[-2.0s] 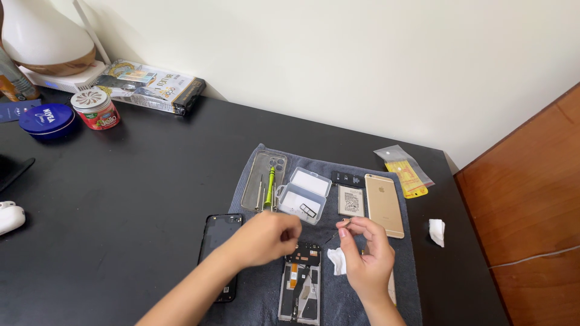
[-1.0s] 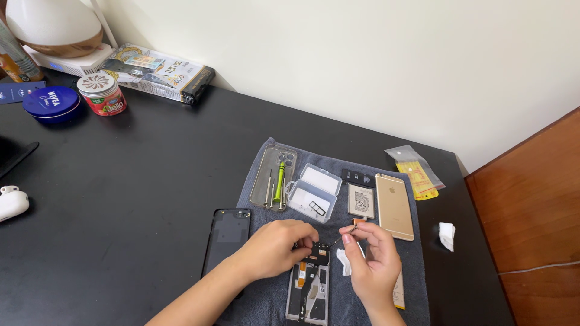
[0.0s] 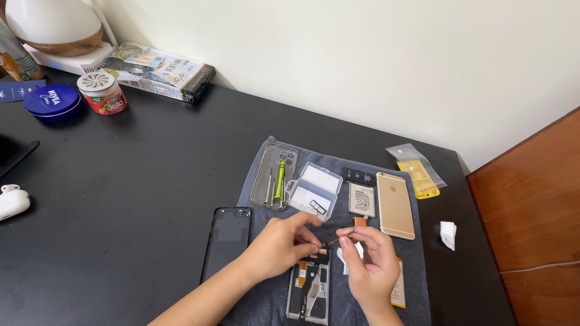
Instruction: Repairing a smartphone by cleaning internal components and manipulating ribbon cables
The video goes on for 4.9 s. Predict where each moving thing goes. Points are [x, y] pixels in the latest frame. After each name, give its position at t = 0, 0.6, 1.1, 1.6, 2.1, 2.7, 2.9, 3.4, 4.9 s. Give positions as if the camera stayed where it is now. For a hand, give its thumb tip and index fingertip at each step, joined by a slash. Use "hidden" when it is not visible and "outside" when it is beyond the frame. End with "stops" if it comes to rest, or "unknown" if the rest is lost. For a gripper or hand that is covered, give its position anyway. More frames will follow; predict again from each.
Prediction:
thin metal precision screwdriver: [340, 238] [363, 229] [359, 229] [361, 229] [362, 230] [362, 229] [361, 229] [362, 228] [352, 234]
left hand: [316, 250]/[320, 229] [306, 244]/[310, 241] [322, 250]/[309, 255] [313, 249]/[310, 251] [320, 249]/[314, 254] [306, 259]/[315, 256] [308, 257]/[318, 253] [316, 247]/[318, 250] [307, 244]/[313, 238]
right hand: [344, 241]/[356, 230] [369, 230]/[383, 223] [365, 230]/[378, 223] [368, 229]/[381, 221] [369, 230]/[382, 221] [369, 230]/[382, 221] [368, 229]/[381, 221] [370, 227]/[383, 220] [360, 234]/[372, 225]

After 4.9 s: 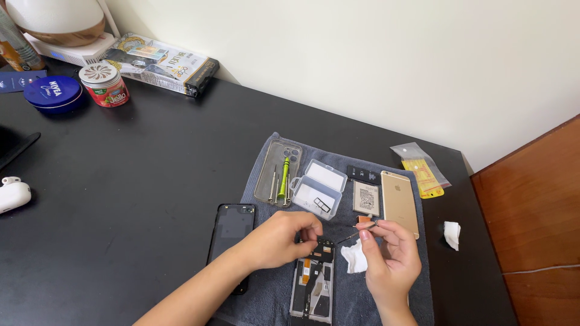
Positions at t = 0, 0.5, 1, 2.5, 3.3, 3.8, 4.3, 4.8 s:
thin metal precision screwdriver: [358, 234] [358, 234] [354, 236] [351, 241] [350, 241] [344, 243] stops
left hand: [312, 243]/[318, 237] [308, 238]/[319, 228] [318, 240]/[323, 240] [327, 255]/[322, 250] [327, 258]/[326, 255] [327, 262]/[340, 245] [327, 260]/[335, 252] [326, 260]/[339, 247]
right hand: [366, 234]/[378, 225] [365, 235]/[378, 226] [361, 237]/[374, 229] [357, 242]/[372, 233] [352, 241]/[370, 233] [347, 241]/[351, 234] [348, 243]/[347, 241] [347, 243]/[346, 242]

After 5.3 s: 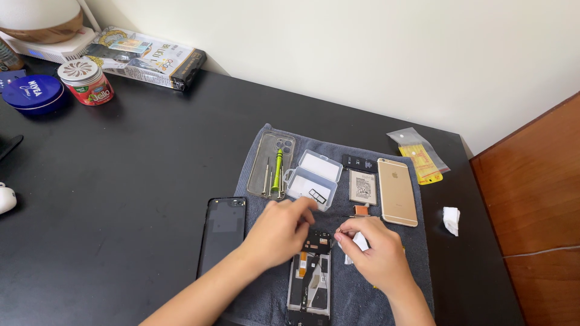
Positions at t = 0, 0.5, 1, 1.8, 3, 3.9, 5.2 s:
left hand: [300, 225]/[317, 211] [285, 223]/[296, 218] [284, 228]/[292, 226] stops

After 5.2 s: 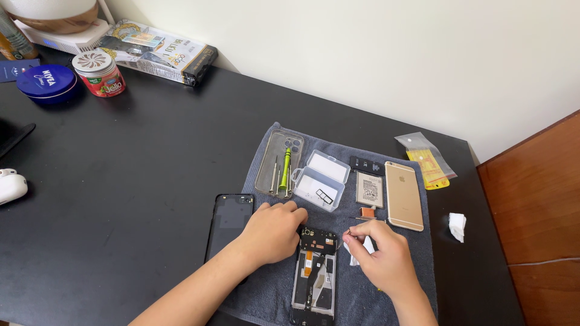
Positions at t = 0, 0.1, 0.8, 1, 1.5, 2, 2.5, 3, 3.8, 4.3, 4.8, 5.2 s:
thin metal precision screwdriver: [345, 237] [344, 237] [343, 237] [343, 237] [342, 236] [349, 232] [348, 229] [355, 227] stops
left hand: [290, 231]/[298, 225] [289, 232]/[299, 226] [290, 232]/[298, 225] [290, 232]/[298, 226] [318, 259]/[313, 228] [314, 252]/[311, 233] [313, 194]/[309, 196] [314, 192]/[310, 186] [318, 188]/[319, 187] [318, 184]/[315, 183] [296, 174]/[302, 179] [312, 179]/[315, 180]
right hand: [348, 239]/[352, 237] [347, 239]/[352, 238] [347, 238]/[350, 237] [347, 239]/[350, 237] [346, 237]/[346, 234] [352, 233]/[354, 228] [351, 233]/[352, 227] [358, 231]/[359, 227] stops

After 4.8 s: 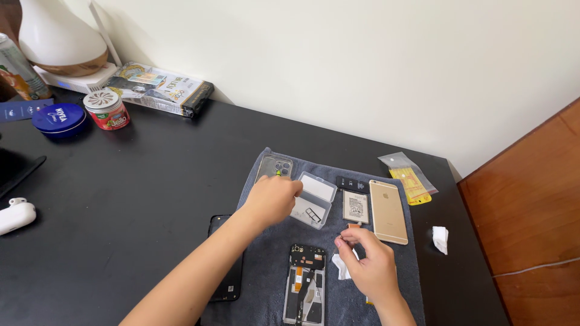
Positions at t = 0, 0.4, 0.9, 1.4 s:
left hand: [285, 194]/[291, 199] [301, 198]/[304, 200] [300, 201]/[304, 203] [302, 204]/[307, 203]

